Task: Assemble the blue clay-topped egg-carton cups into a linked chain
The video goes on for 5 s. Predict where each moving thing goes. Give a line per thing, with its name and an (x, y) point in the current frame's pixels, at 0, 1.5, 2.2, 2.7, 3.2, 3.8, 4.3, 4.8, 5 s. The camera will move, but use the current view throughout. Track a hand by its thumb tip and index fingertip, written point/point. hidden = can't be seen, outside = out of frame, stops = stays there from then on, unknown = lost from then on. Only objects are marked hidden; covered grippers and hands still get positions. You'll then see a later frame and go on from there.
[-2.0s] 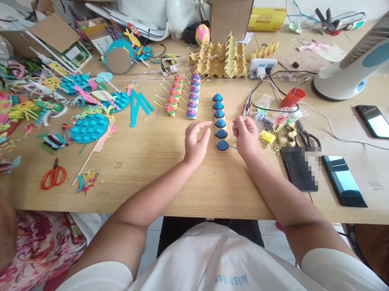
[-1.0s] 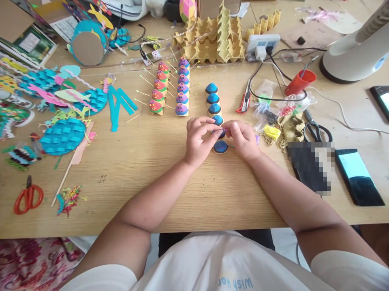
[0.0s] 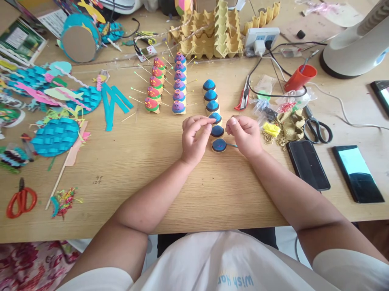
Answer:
small piece of purple clay: hidden (222, 120) (222, 125) (223, 129) (219, 123) hidden hidden (223, 129) (221, 129)
left hand: (211, 125)/(215, 121) (211, 124)/(215, 122) (221, 131)/(221, 125) (220, 129)/(219, 128) (215, 127)/(218, 123) (214, 126)/(216, 121) (218, 128)/(220, 124) (224, 131)/(223, 131) (221, 129)/(220, 128)
right hand: (229, 117)/(227, 133) (224, 120)/(221, 123) (228, 118)/(226, 139) (228, 123)/(219, 132) (221, 127)/(220, 124) (230, 116)/(232, 129) (229, 116)/(234, 136) (223, 124)/(228, 140) (230, 120)/(223, 137)

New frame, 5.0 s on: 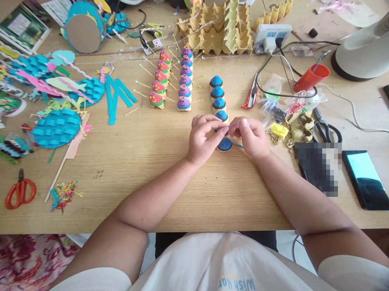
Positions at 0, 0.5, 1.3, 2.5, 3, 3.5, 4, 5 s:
left hand: (229, 127)/(227, 127) (225, 125)/(224, 125) (228, 128)/(228, 124) (227, 128)/(227, 119) (227, 127)/(228, 125) stops
right hand: (240, 118)/(230, 136) (226, 126)/(224, 123) (233, 118)/(229, 129) (230, 122)/(229, 131) (229, 125)/(229, 136) (231, 124)/(230, 136) stops

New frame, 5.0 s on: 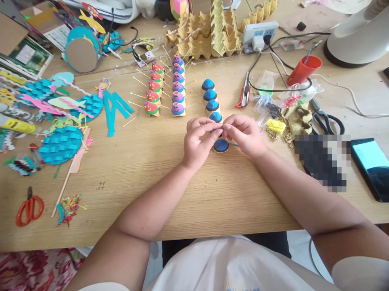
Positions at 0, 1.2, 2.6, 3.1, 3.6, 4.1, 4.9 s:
left hand: (221, 130)/(222, 125) (218, 129)/(221, 124) (219, 128)/(220, 126) (219, 128)/(220, 126) (218, 128)/(218, 126) (216, 126)/(217, 125) (214, 125)/(217, 123)

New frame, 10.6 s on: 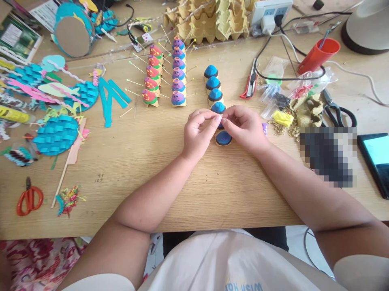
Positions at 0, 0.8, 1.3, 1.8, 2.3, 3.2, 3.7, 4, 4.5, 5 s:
left hand: (220, 116)/(221, 117) (219, 115)/(220, 117) (222, 117)/(222, 118) (218, 116)/(219, 117) (216, 119)/(219, 119) (219, 121)/(218, 118) (219, 120)/(217, 119) (219, 120)/(218, 118) (220, 121)/(219, 118) (213, 112)/(213, 112)
right hand: (215, 121)/(221, 123) (216, 119)/(222, 123) (217, 118)/(223, 122) (222, 111)/(228, 117) (227, 105)/(230, 112) (225, 106)/(229, 113) (223, 107)/(228, 113) (223, 108)/(228, 113) (224, 107)/(228, 112) (220, 111)/(221, 112)

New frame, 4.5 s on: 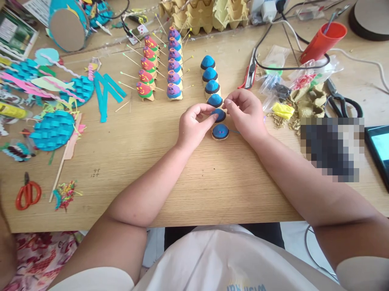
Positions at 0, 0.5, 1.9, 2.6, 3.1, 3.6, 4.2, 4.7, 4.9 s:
left hand: (217, 114)/(215, 110) (209, 105)/(209, 105) (217, 108)/(217, 106) (208, 105)/(208, 100) stops
right hand: (220, 98)/(225, 104) (216, 102)/(218, 104) (215, 106)/(217, 114) (227, 94)/(227, 106) (225, 93)/(223, 105) (227, 93)/(223, 100) (230, 89)/(224, 103) (244, 77)/(229, 106) (229, 89)/(223, 98)

